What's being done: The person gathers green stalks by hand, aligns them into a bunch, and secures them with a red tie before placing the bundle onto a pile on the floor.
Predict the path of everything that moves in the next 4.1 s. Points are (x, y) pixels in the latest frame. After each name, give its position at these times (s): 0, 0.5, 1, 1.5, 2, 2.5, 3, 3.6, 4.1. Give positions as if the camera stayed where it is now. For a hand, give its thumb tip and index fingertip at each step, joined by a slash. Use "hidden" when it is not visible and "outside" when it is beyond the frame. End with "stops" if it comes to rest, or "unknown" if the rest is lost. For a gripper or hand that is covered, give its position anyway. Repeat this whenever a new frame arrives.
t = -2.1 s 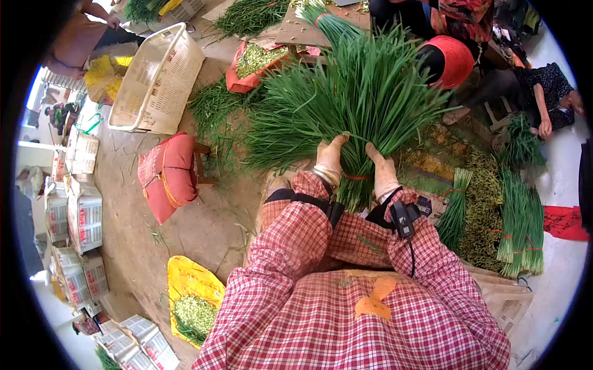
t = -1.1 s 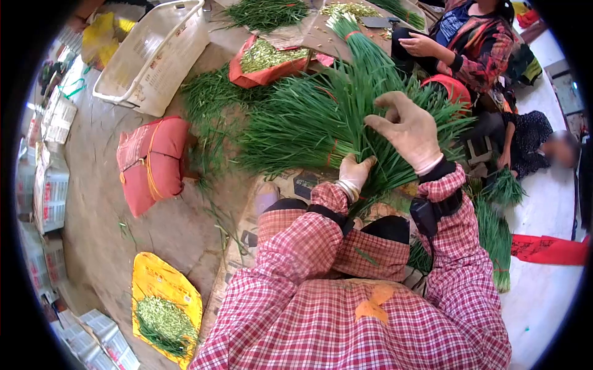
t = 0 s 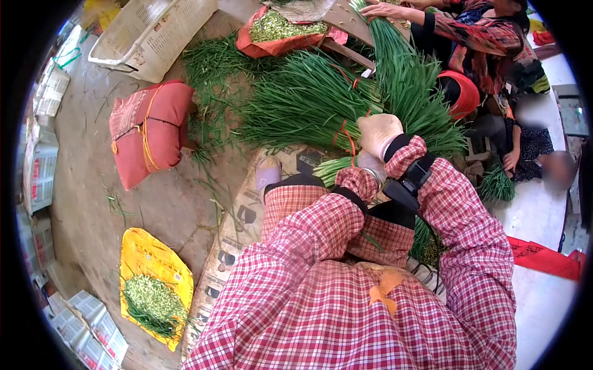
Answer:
large bunch of green chives with red tie: (403, 120) (407, 127) (412, 127) (411, 130) (407, 122) (413, 124) (409, 122) (415, 114) (416, 133)
left hand: (376, 141)/(379, 136) (391, 147)/(376, 132) (393, 148)/(382, 136) (391, 150)/(379, 136) (388, 142)/(378, 129) (389, 146)/(376, 132) (391, 136)/(383, 125) (407, 130)/(393, 118) (395, 132)/(392, 135)
right hand: (359, 140)/(369, 130) (451, 122)/(451, 118) (441, 99)/(439, 73) (459, 106)/(462, 102) (475, 143)/(473, 141) (443, 89)/(449, 72) (460, 165)/(452, 162) (410, 133)/(414, 130) (426, 151)/(422, 144)

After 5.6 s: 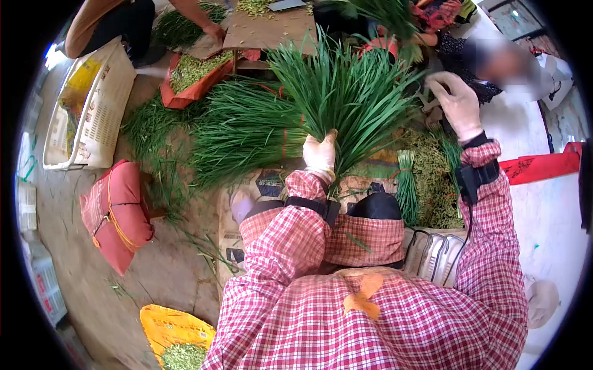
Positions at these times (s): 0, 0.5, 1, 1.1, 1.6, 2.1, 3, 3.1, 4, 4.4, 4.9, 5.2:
left hand: (332, 133)/(326, 125) (332, 129)/(326, 125) (333, 132)/(324, 123) (332, 131)/(324, 122) (332, 133)/(325, 124) (332, 133)/(324, 127) (319, 121)/(321, 121) (314, 118)/(320, 117) (329, 124)/(323, 119) (335, 127)/(328, 122) stops
right hand: (434, 85)/(433, 82) (440, 87)/(436, 96) (404, 116)/(410, 114) (417, 102)/(409, 105) (402, 110)/(397, 102) (388, 101)/(389, 94) (353, 127)/(349, 119) (350, 120)/(345, 117) (364, 173)/(362, 169) (337, 85)/(335, 66) (380, 168)/(380, 165) (423, 136)/(421, 131)

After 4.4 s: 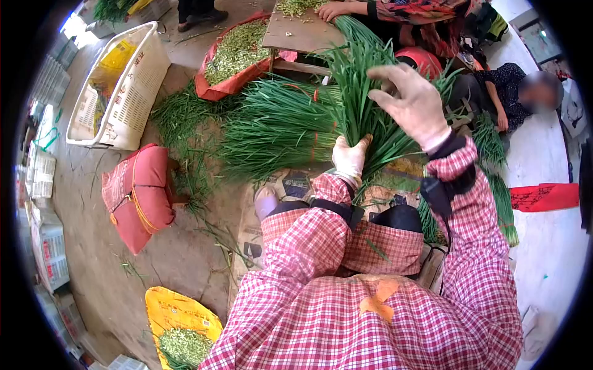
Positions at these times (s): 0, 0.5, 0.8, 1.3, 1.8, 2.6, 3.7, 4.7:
left hand: (368, 136)/(361, 130) (368, 136)/(361, 128) (370, 138)/(364, 131) (369, 137)/(364, 130) (370, 139)/(364, 130) (351, 128)/(364, 129) (354, 130)/(359, 131) (353, 133)/(357, 133)
right hand: (375, 95)/(375, 77) (408, 181)/(409, 177) (452, 153)/(450, 148) (453, 99)/(448, 99) (436, 102)/(436, 86) (381, 142)/(380, 136) (388, 152)/(386, 149) (391, 151)/(389, 143)

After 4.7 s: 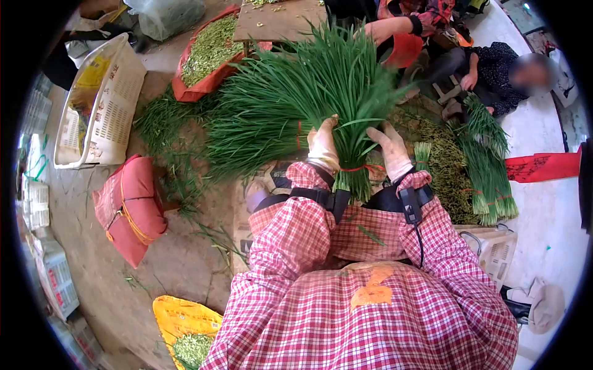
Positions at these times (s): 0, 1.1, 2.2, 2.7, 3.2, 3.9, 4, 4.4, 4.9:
large bunch of green chives with red tie: (350, 104) (349, 103) (349, 98) (347, 100) (349, 85) (339, 98) (340, 99) (348, 94) (348, 96)
left hand: (332, 116)/(335, 115) (330, 118)/(335, 114) (335, 119)/(341, 116) (336, 119)/(337, 116) (344, 114)/(342, 112) (331, 117)/(333, 115) (334, 119)/(335, 117) (332, 118)/(333, 114) (319, 113)/(329, 110)
right hand: (374, 131)/(371, 123) (421, 142)/(419, 133) (391, 73)/(392, 76) (395, 94)/(400, 82) (447, 105)/(434, 92) (392, 82)/(396, 70) (384, 101)/(393, 91) (448, 123)/(445, 111) (359, 118)/(356, 110)

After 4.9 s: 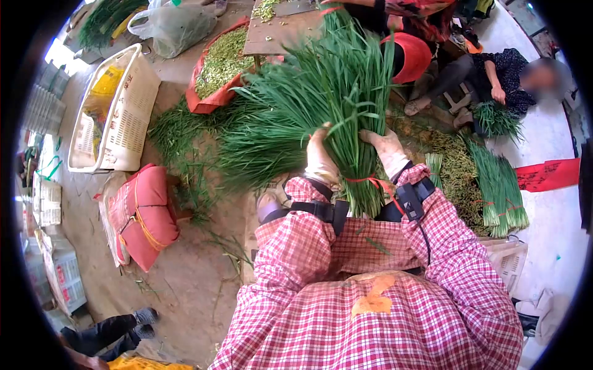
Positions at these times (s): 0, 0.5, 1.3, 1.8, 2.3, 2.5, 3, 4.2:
left hand: (321, 129)/(332, 125) (334, 129)/(332, 126) (328, 126)/(327, 123) (331, 125)/(325, 122) (331, 123)/(324, 120) (334, 124)/(324, 122) (335, 125)/(325, 116) (345, 125)/(339, 116)
right hand: (360, 133)/(359, 125) (358, 143)/(358, 142) (384, 127)/(390, 114) (343, 108)/(356, 90) (421, 125)/(419, 115) (362, 77)/(362, 61) (423, 38)/(429, 31) (344, 89)/(338, 80)

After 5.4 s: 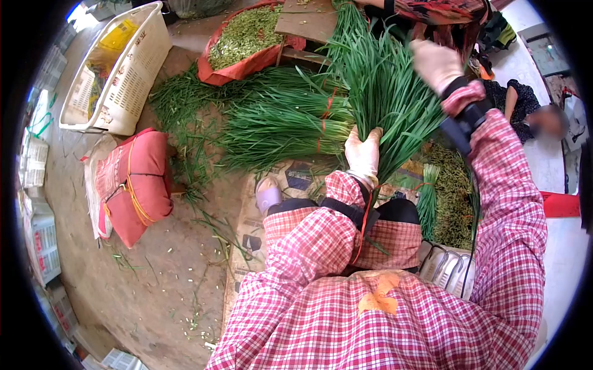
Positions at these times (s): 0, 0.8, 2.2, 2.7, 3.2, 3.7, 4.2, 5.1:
large bunch of green chives with red tie: (387, 111) (397, 109) (407, 113) (408, 126) (418, 133) (418, 136) (415, 133) (417, 128)
left hand: (378, 129)/(374, 120) (379, 127)/(374, 118) (389, 136)/(391, 134) (387, 137)/(388, 135) (400, 145)/(404, 145) (405, 144)/(409, 142) (407, 144)/(409, 143) (406, 143)/(404, 141)
right hand: (423, 57)/(418, 54) (447, 27)/(442, 22) (406, 138)/(408, 132) (414, 155)/(412, 151) (423, 167)/(419, 166) (426, 157)/(429, 143) (429, 130)/(432, 124) (439, 183)/(435, 184)

